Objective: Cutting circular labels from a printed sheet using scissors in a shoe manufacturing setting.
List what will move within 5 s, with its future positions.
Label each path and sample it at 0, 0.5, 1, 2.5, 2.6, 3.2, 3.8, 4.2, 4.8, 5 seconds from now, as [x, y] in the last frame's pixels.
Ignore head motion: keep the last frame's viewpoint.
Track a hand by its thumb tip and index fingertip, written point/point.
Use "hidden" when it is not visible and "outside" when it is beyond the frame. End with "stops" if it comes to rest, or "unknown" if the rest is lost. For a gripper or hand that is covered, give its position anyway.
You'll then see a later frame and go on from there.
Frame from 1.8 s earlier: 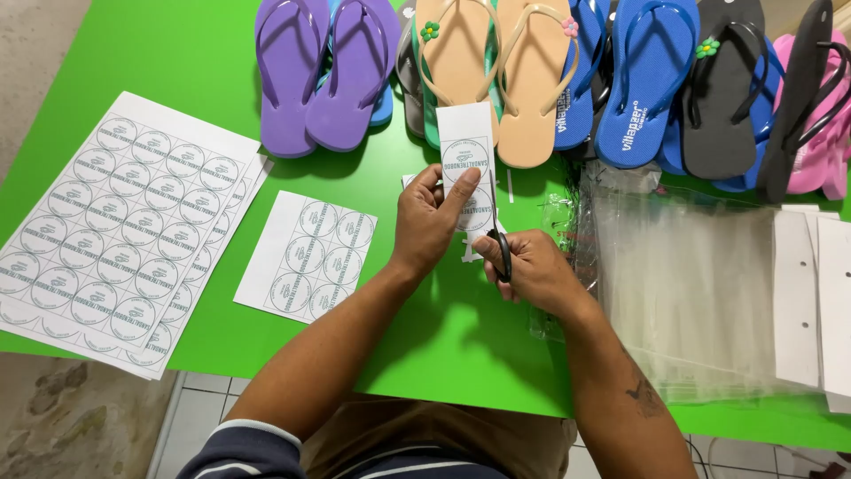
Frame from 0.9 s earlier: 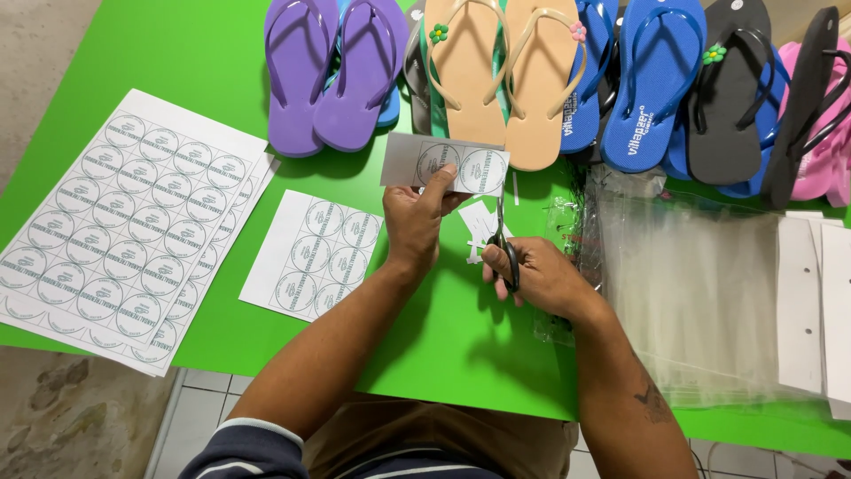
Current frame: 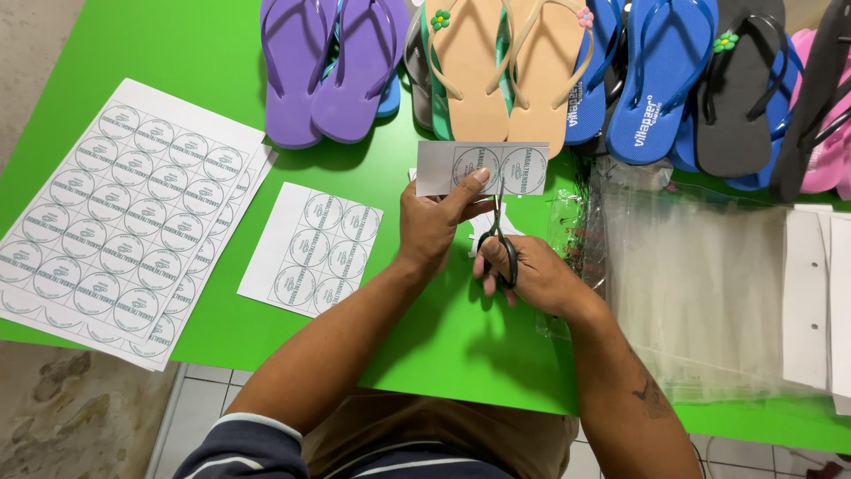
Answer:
left hand: [489, 172]/[480, 168] [491, 177]/[485, 171] [491, 176]/[483, 169] [483, 172]/[476, 167] [484, 172]/[477, 166] [504, 184]/[497, 177] [503, 180]/[498, 174] [503, 183]/[495, 173] [502, 187]/[493, 177] [502, 190]/[492, 178]

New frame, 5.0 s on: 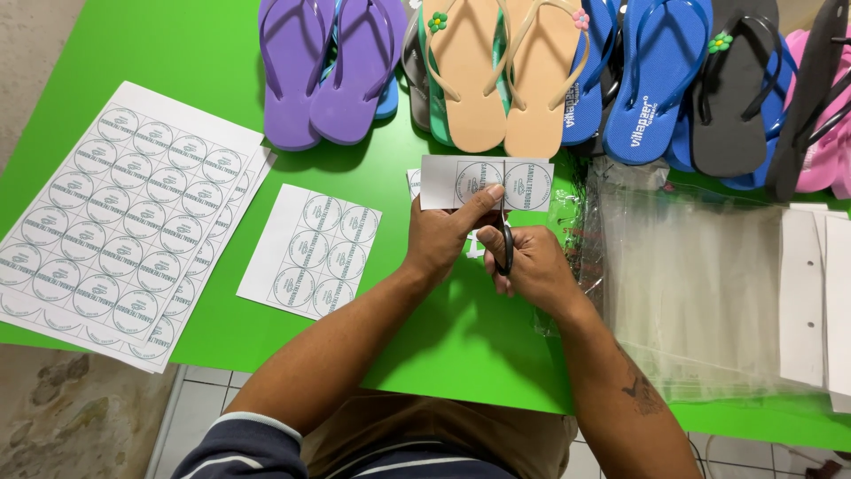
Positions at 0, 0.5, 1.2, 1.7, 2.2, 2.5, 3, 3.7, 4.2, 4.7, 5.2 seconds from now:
black-handled scissors: [504, 229] [489, 241] [594, 207] [563, 211] [557, 210] [560, 186] [475, 135] [524, 158] [587, 196] [500, 239] [512, 226]
label strip with blank end: [483, 184] [456, 170] [475, 181] [449, 167] [437, 167] [390, 156] [343, 149] [404, 150] [464, 177] [459, 182] [473, 194]
small square logo label: hidden hidden hidden [469, 225] [454, 208] [461, 194] [415, 187] [420, 177] stops
left hand: [499, 191]/[490, 179] [481, 169]/[471, 159] [495, 180]/[482, 174] [474, 169]/[467, 187] [457, 159]/[449, 185] [415, 141]/[434, 154] [358, 134]/[393, 137] [435, 138]/[456, 155] [485, 173]/[475, 196] [482, 172]/[472, 169] [494, 189]/[484, 180]
right hand: [480, 227]/[489, 274] [465, 249]/[487, 288] [534, 194]/[566, 184] [499, 217]/[528, 188] [486, 211]/[521, 192] [498, 187]/[533, 168] [447, 170]/[462, 142] [486, 145]/[511, 144] [551, 179]/[575, 175] [481, 234]/[477, 279] [498, 218]/[482, 269]

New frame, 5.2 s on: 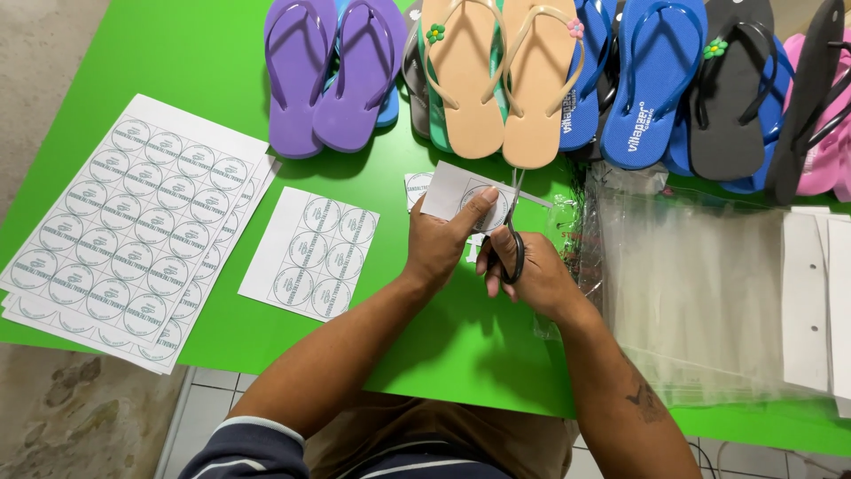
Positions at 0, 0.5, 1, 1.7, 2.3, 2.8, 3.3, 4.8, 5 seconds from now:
black-handled scissors: [509, 230] [566, 211] [564, 211] [498, 243] [502, 239] stops
label strip with blank end: [471, 200] [469, 194] [494, 176] [477, 164] [490, 172] [486, 172] [487, 173] [478, 169] [476, 170]
left hand: [491, 194]/[482, 186] [495, 193]/[485, 192] [492, 186]/[484, 192] [472, 169]/[463, 178] [482, 178]/[473, 185] [493, 186]/[480, 185] [493, 187]/[478, 185] [488, 182]/[474, 180] [488, 182]/[472, 182]
right hand: [495, 222]/[481, 273] [512, 205]/[514, 219] [505, 211]/[513, 215] [487, 239]/[479, 287] [492, 237]/[481, 283] [491, 232]/[486, 282] [488, 234]/[488, 286] [479, 237]/[496, 289] [479, 237]/[496, 289]

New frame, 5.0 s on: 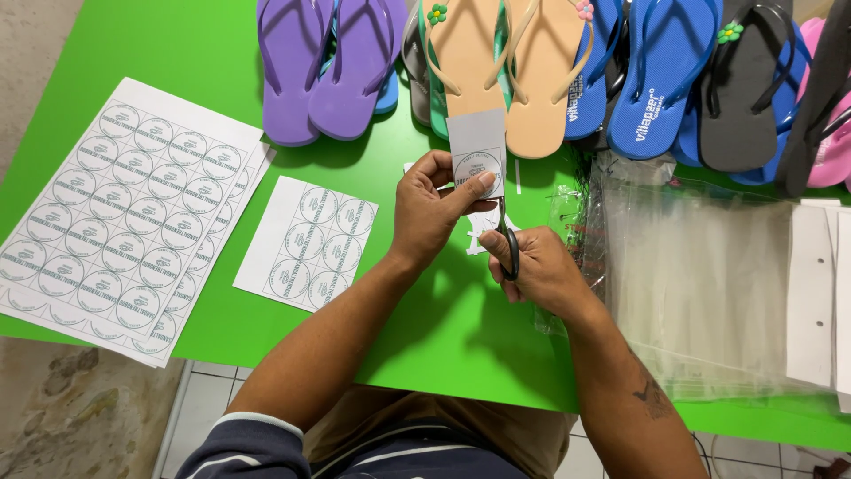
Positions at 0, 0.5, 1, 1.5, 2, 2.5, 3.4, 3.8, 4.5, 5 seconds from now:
label strip with blank end: [477, 160] [491, 167] [495, 176] [493, 176] [491, 175] [467, 147] [495, 169] stops
left hand: [491, 173]/[474, 172] [494, 178]/[480, 171] [502, 187]/[487, 176] [501, 186]/[487, 175] [500, 184]/[483, 175] [470, 163]/[456, 145] [493, 182]/[474, 146] stops
right hand: [480, 230]/[497, 283] [493, 221]/[489, 275] [496, 218]/[491, 272] [494, 221]/[496, 274] [488, 221]/[499, 274] [487, 242]/[504, 288] [496, 230]/[495, 281] stops

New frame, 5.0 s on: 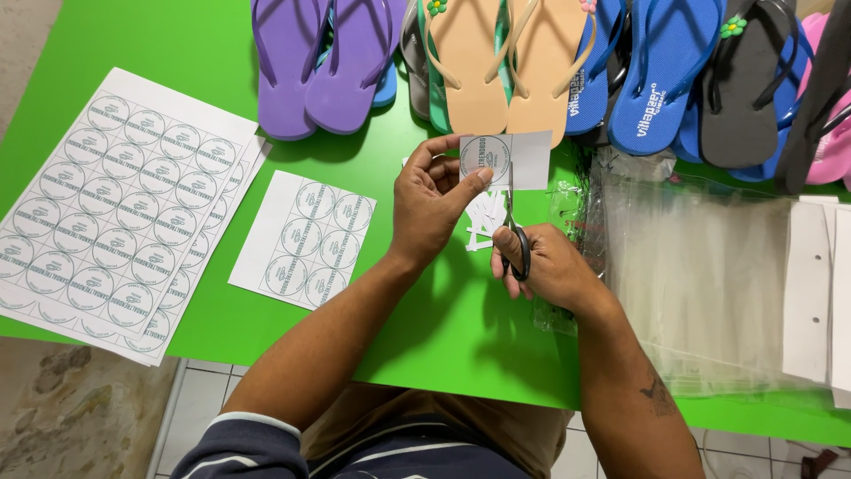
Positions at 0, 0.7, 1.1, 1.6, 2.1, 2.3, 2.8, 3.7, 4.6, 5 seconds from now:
label strip with blank end: [492, 160] [489, 157] [488, 156] [487, 155] [488, 169] [487, 169] [487, 169] [483, 169] [488, 180] [487, 181]

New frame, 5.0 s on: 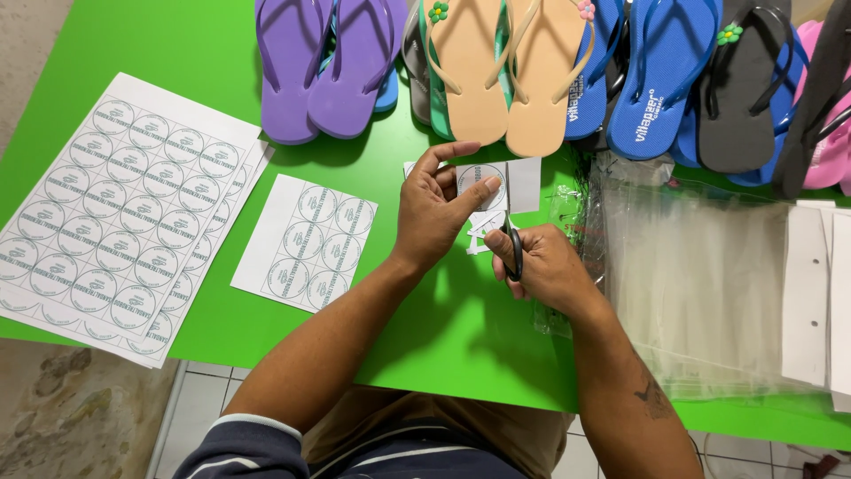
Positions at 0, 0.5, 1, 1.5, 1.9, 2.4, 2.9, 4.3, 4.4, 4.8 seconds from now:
black-handled scissors: [509, 228] [507, 227] [509, 226] [509, 225] [509, 225] [570, 208] [588, 208] [586, 208] stops
label strip with blank end: [488, 185] [483, 186] [485, 192] [484, 191] [483, 193] [491, 197] [521, 173] [509, 185] [509, 185] [492, 177]
left hand: [497, 184]/[478, 147] [494, 179]/[475, 148] [498, 185]/[479, 147] [499, 186]/[479, 148] [498, 186]/[479, 148] [492, 185]/[483, 147] [508, 193]/[502, 187] [486, 168]/[487, 175] [479, 161]/[486, 173] [484, 167]/[465, 141]
right hand: [486, 229]/[500, 280] [482, 232]/[501, 279] [485, 228]/[497, 278] [485, 230]/[499, 278] [484, 229]/[502, 279] [511, 203]/[515, 209] [530, 193]/[530, 199] [523, 194]/[525, 200] [523, 193]/[525, 200] [520, 193]/[518, 203]

